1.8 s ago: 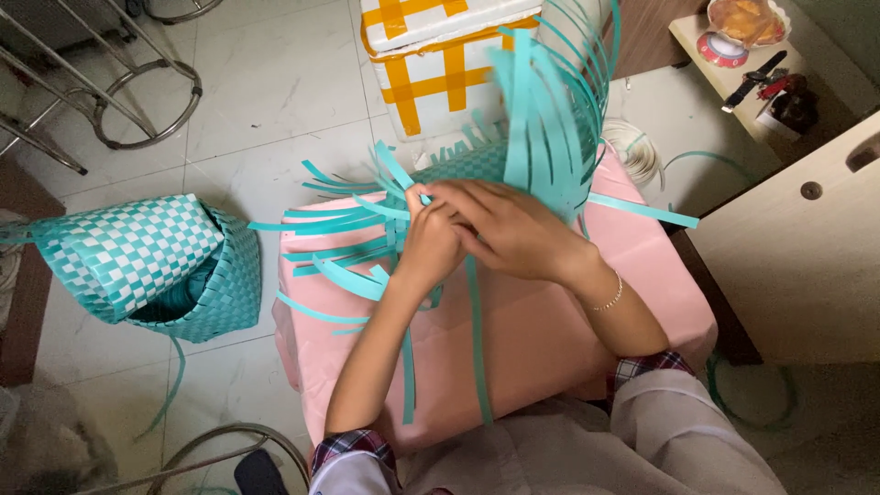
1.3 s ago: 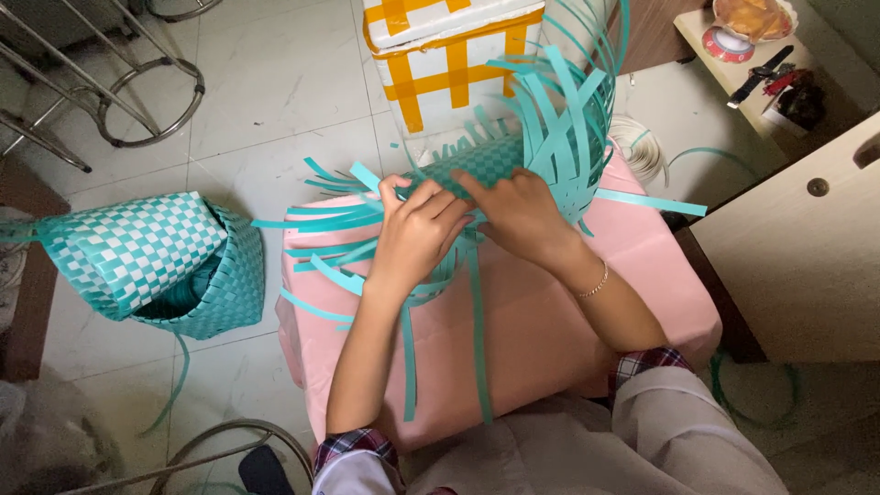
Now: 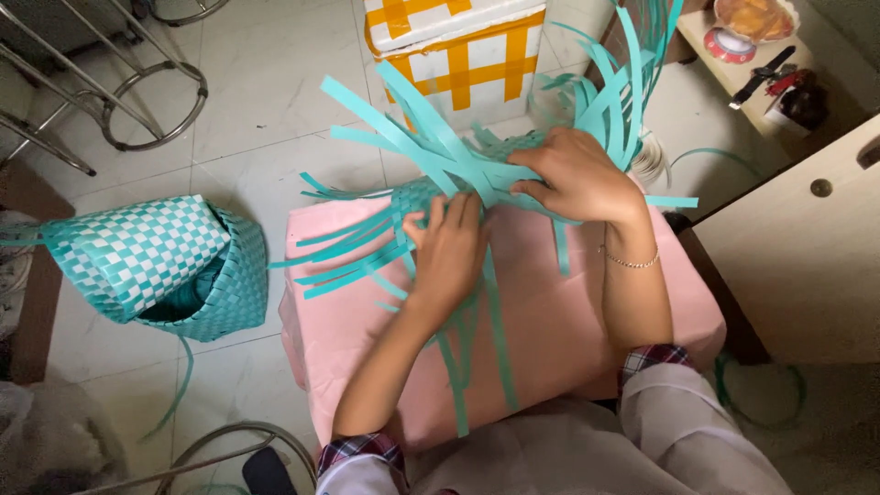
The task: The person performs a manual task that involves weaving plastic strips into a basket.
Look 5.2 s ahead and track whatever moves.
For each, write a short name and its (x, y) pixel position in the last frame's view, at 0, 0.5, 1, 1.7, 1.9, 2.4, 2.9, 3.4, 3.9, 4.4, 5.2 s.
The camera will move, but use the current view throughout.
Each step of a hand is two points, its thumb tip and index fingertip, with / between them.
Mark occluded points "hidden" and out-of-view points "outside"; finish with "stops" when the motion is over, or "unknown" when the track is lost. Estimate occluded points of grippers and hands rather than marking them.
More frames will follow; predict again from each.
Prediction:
unfinished teal woven basket with loose strips: (495, 186) (508, 189) (497, 201) stops
left hand: (487, 228)/(476, 200) (462, 204)/(460, 198) (484, 202)/(466, 189) (479, 198)/(466, 175) (483, 199)/(473, 175) (485, 199)/(474, 178) (480, 194)/(479, 189) (482, 193)/(477, 186) (476, 191)/(462, 196) (467, 191)/(457, 185) (483, 191)/(472, 207)
right hand: (516, 184)/(511, 177) (494, 174)/(526, 153) (516, 172)/(529, 169) (500, 208)/(504, 201) (502, 190)/(501, 186) (497, 183)/(492, 171) (497, 176)/(494, 170) (491, 175)/(510, 177) (494, 178)/(477, 165) (495, 193)/(484, 175) (483, 175)/(481, 175)

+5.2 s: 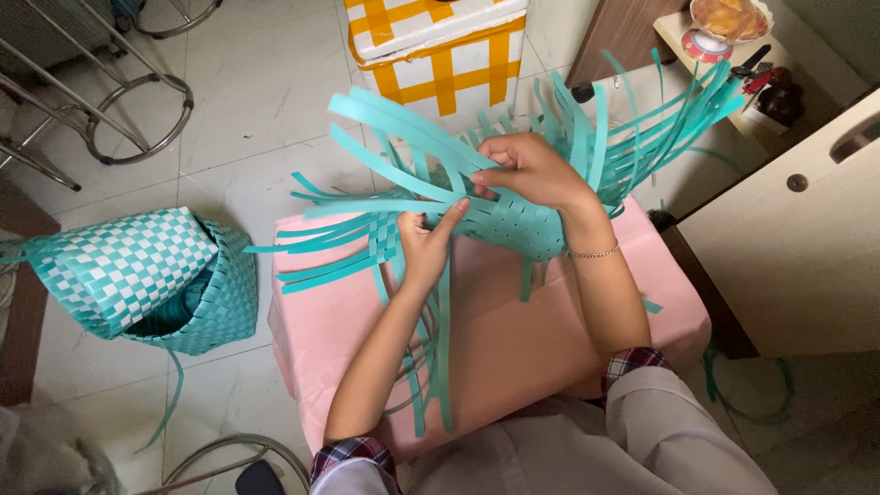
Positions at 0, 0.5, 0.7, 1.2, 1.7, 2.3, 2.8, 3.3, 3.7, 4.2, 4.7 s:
left hand: (470, 200)/(460, 216) (475, 209)/(470, 202) (468, 203)/(465, 195) (463, 189)/(457, 190) (458, 185)/(446, 183) (479, 191)/(463, 183) (441, 189)/(435, 182) (439, 186)/(437, 189) (459, 180)/(438, 203) (464, 201)/(451, 188) (450, 208)/(438, 200)
right hand: (468, 184)/(467, 184) (473, 182)/(474, 185) (467, 183)/(468, 182) (470, 188)/(466, 184) (485, 188)/(483, 183) (478, 165)/(472, 124) (505, 136)/(546, 58) (512, 128)/(525, 78) (489, 181)/(477, 126) (489, 188)/(463, 143) (492, 180)/(471, 161)

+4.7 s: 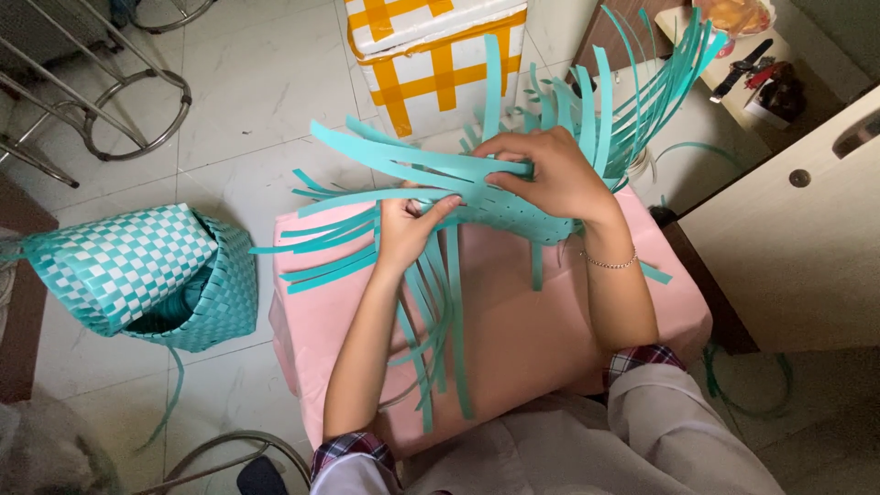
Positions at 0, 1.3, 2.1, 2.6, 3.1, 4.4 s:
unfinished teal woven basket with loose strips: (481, 197) (458, 220) (455, 223) (455, 223) (454, 226) (461, 212)
left hand: (449, 205)/(437, 196) (453, 202)/(337, 156) (460, 213)/(434, 237) (461, 216)/(451, 205) (464, 217)/(444, 185) (458, 219)/(458, 215)
right hand: (491, 176)/(470, 157) (476, 197)/(464, 140) (475, 199)/(461, 152) (480, 201)/(467, 146) (474, 207)/(457, 147) (488, 159)/(488, 120)

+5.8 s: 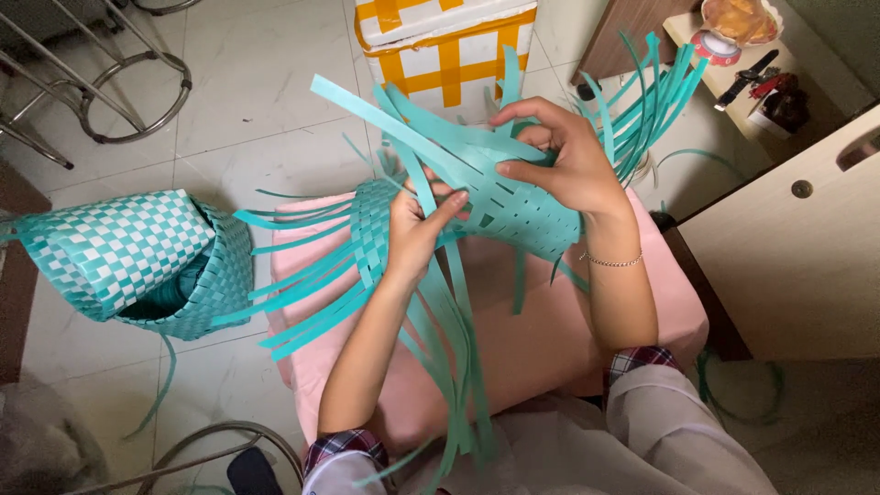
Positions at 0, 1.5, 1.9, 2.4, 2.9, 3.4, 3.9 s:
left hand: (466, 194)/(450, 186) (383, 166)/(296, 164) (440, 213)/(445, 205) (464, 199)/(448, 208) (464, 206)/(450, 213) (461, 200)/(452, 202) (451, 199)/(449, 209)
right hand: (498, 168)/(494, 120) (502, 180)/(498, 138) (497, 177)/(491, 147) (485, 194)/(472, 151) (481, 184)/(479, 140) (491, 172)/(494, 119) (495, 169)/(496, 123)

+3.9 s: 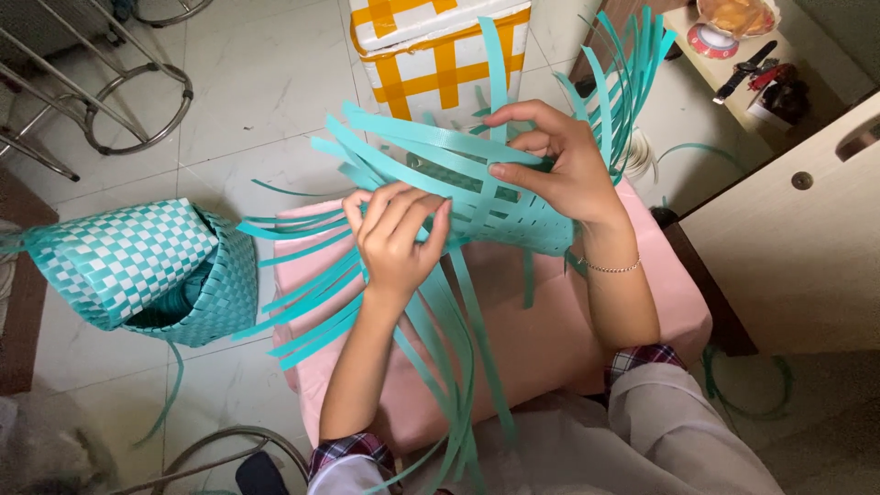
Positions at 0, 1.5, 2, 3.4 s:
left hand: (445, 201)/(444, 210) (460, 202)/(455, 190) (440, 204)/(425, 209) (485, 221)/(478, 217)
right hand: (489, 169)/(487, 123) (486, 176)/(478, 134) (486, 166)/(478, 146) (493, 187)/(477, 174)

